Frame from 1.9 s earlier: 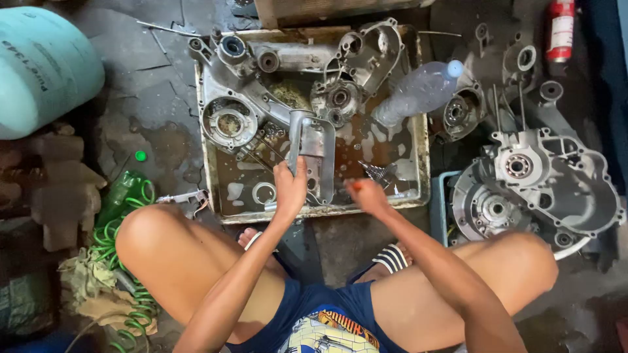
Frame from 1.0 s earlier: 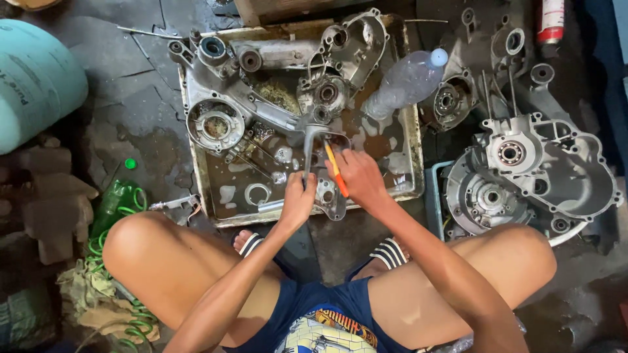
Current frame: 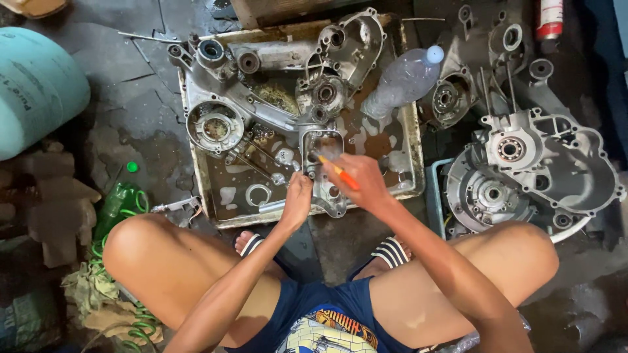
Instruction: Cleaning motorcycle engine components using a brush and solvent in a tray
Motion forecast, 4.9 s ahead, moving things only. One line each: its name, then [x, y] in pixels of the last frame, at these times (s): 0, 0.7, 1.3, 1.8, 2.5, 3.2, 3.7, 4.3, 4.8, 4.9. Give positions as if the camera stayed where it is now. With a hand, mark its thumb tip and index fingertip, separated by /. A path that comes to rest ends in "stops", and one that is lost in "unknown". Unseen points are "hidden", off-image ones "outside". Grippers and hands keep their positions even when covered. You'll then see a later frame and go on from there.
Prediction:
gray metal engine housing cover: [323, 167] [318, 162] [314, 154] [307, 151] [302, 152] [297, 153] [290, 149] [299, 147] stops
orange-handled paintbrush: [335, 170] [334, 180] [330, 187] [332, 180] [337, 179] [341, 180] [336, 182] [330, 184] [332, 180] [335, 177]
left hand: [301, 176]/[314, 179] [302, 178]/[321, 177] [297, 176]/[297, 163] [299, 181]/[286, 158] [300, 190]/[281, 158] [298, 190]/[276, 155] [293, 186]/[270, 155] [302, 180]/[278, 157] [290, 167]/[276, 151] [294, 168]/[278, 152]
right hand: [328, 171]/[337, 178] [324, 178]/[338, 187] [319, 183]/[332, 203] [325, 176]/[341, 192] [331, 173]/[341, 195] [331, 173]/[332, 201] [326, 174]/[334, 199] [322, 180]/[342, 197] [324, 178]/[339, 191] [325, 176]/[336, 185]

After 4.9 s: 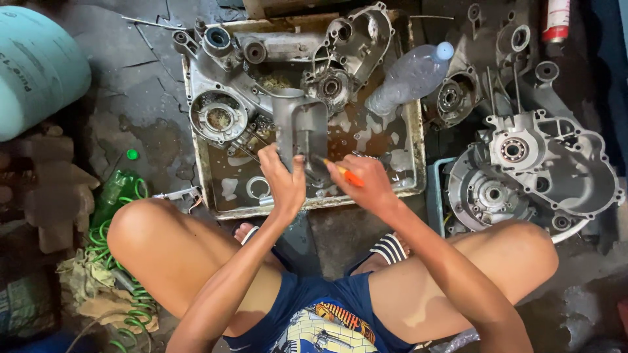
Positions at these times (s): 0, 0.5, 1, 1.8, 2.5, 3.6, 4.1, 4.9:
gray metal engine housing cover: [302, 135] [315, 142] [315, 144] [315, 143] [315, 144] [309, 140] [316, 144] [320, 150]
orange-handled paintbrush: [339, 171] [348, 171] [356, 154] [329, 195] [361, 156] [362, 157] [334, 191] [346, 182]
left hand: [299, 159]/[282, 144] [321, 163]/[290, 148] [323, 163]/[291, 149] [320, 163]/[287, 150] [321, 162]/[292, 152] [315, 159]/[283, 150] [317, 171]/[290, 152] [317, 178]/[295, 160]
right hand: [329, 169]/[340, 179] [339, 168]/[345, 173] [345, 151]/[351, 149] [320, 200]/[326, 197] [349, 147]/[345, 140] [347, 150]/[343, 144] [318, 187]/[314, 180] [329, 176]/[322, 175]

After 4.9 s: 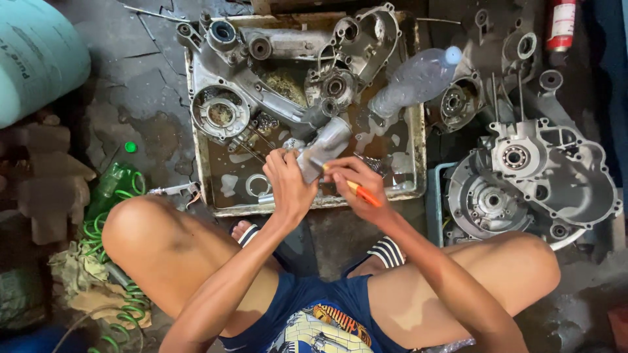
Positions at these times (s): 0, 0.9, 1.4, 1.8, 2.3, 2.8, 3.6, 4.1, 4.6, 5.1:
orange-handled paintbrush: [348, 183] [368, 162] [374, 149] [385, 143] [392, 133] [343, 174] [338, 181] [345, 166] [337, 182] [335, 183]
left hand: [319, 178]/[297, 159] [320, 172]/[291, 158] [322, 170]/[290, 159] [316, 166]/[294, 159] [316, 165]/[297, 156] [309, 154]/[308, 158] [299, 160]/[309, 172] [303, 152]/[322, 166] [294, 161]/[305, 152] [304, 164]/[297, 147]
right hand: [332, 177]/[325, 176] [358, 149]/[347, 156] [375, 139]/[361, 142] [388, 129]/[369, 135] [399, 122]/[380, 125] [332, 169]/[328, 159] [322, 174]/[319, 160] [332, 161]/[325, 156] [322, 183]/[315, 183] [322, 183]/[319, 185]

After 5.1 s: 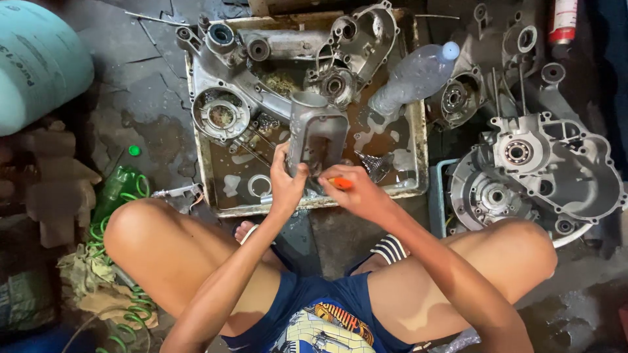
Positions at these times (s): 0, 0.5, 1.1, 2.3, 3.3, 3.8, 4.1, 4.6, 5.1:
gray metal engine housing cover: [317, 142] [322, 143] [318, 142] [315, 148] [323, 155] [316, 146] stops
orange-handled paintbrush: [335, 181] [339, 175] [333, 178] [331, 186] [345, 173] [335, 181] [333, 179] [340, 173] [341, 173]
left hand: [303, 163]/[297, 147] [320, 166]/[303, 151] [317, 160]/[296, 150] [294, 151]/[301, 156] [305, 158]/[308, 158] [302, 154]/[299, 155] [306, 154]/[300, 155] [309, 157]/[300, 156] [324, 170]/[295, 156]
right hand: [322, 181]/[319, 184] [324, 174]/[324, 180] [318, 181]/[317, 182] [318, 185]/[311, 177] [331, 168]/[330, 159] [325, 177]/[325, 170] [322, 179]/[323, 170] [330, 172]/[330, 162] [330, 166]/[333, 157]

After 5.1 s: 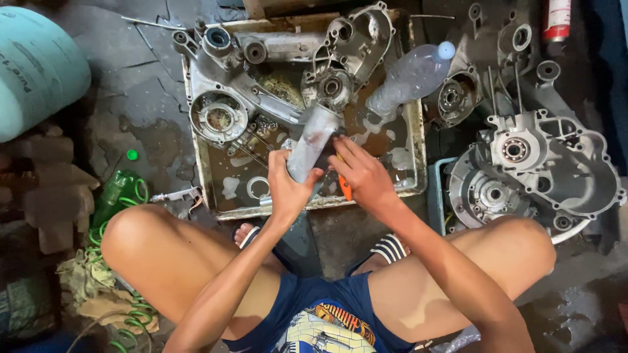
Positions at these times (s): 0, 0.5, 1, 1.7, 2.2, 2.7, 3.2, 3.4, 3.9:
gray metal engine housing cover: [314, 147] [314, 143] [314, 145] [309, 146] [307, 147] [317, 149] [305, 147] [306, 149] [300, 147]
orange-handled paintbrush: [341, 175] [333, 197] [344, 182] [344, 179] [344, 185] [332, 204] [332, 204] [328, 212] [339, 184]
left hand: [324, 172]/[295, 157] [323, 168]/[289, 155] [324, 168]/[289, 156] [318, 166]/[285, 158] [313, 166]/[285, 161] [320, 168]/[291, 159] [311, 166]/[283, 159] [309, 165]/[282, 160] [303, 161]/[280, 161]
right hand: [331, 167]/[333, 158] [324, 194]/[316, 182] [334, 174]/[332, 164] [337, 175]/[329, 166] [338, 183]/[324, 179] [330, 197]/[321, 195] [324, 198]/[318, 193] [320, 206]/[311, 198] [329, 181]/[321, 183]

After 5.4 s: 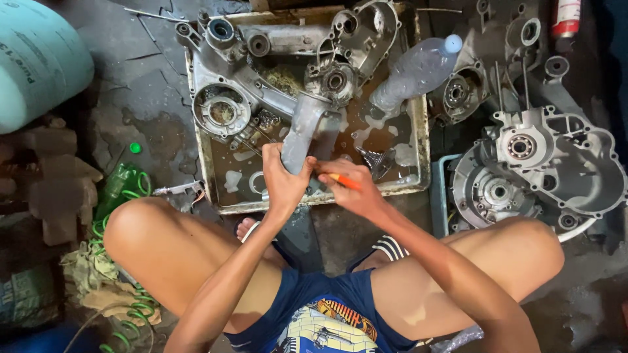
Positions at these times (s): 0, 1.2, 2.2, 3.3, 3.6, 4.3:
gray metal engine housing cover: [310, 139] [314, 142] [339, 160] [321, 171] [322, 175] [325, 179]
orange-handled paintbrush: [337, 177] [347, 170] hidden [377, 139] [378, 173] [379, 154]
left hand: [315, 158]/[289, 151] [315, 159]/[293, 155] [328, 145]/[339, 158] [329, 153]/[324, 149] [332, 160]/[319, 143] [336, 181]/[314, 148]
right hand: [318, 176]/[315, 172] [336, 167]/[332, 160] [352, 140]/[346, 159] [399, 152]/[365, 147] [393, 158]/[361, 184] [400, 146]/[367, 167]

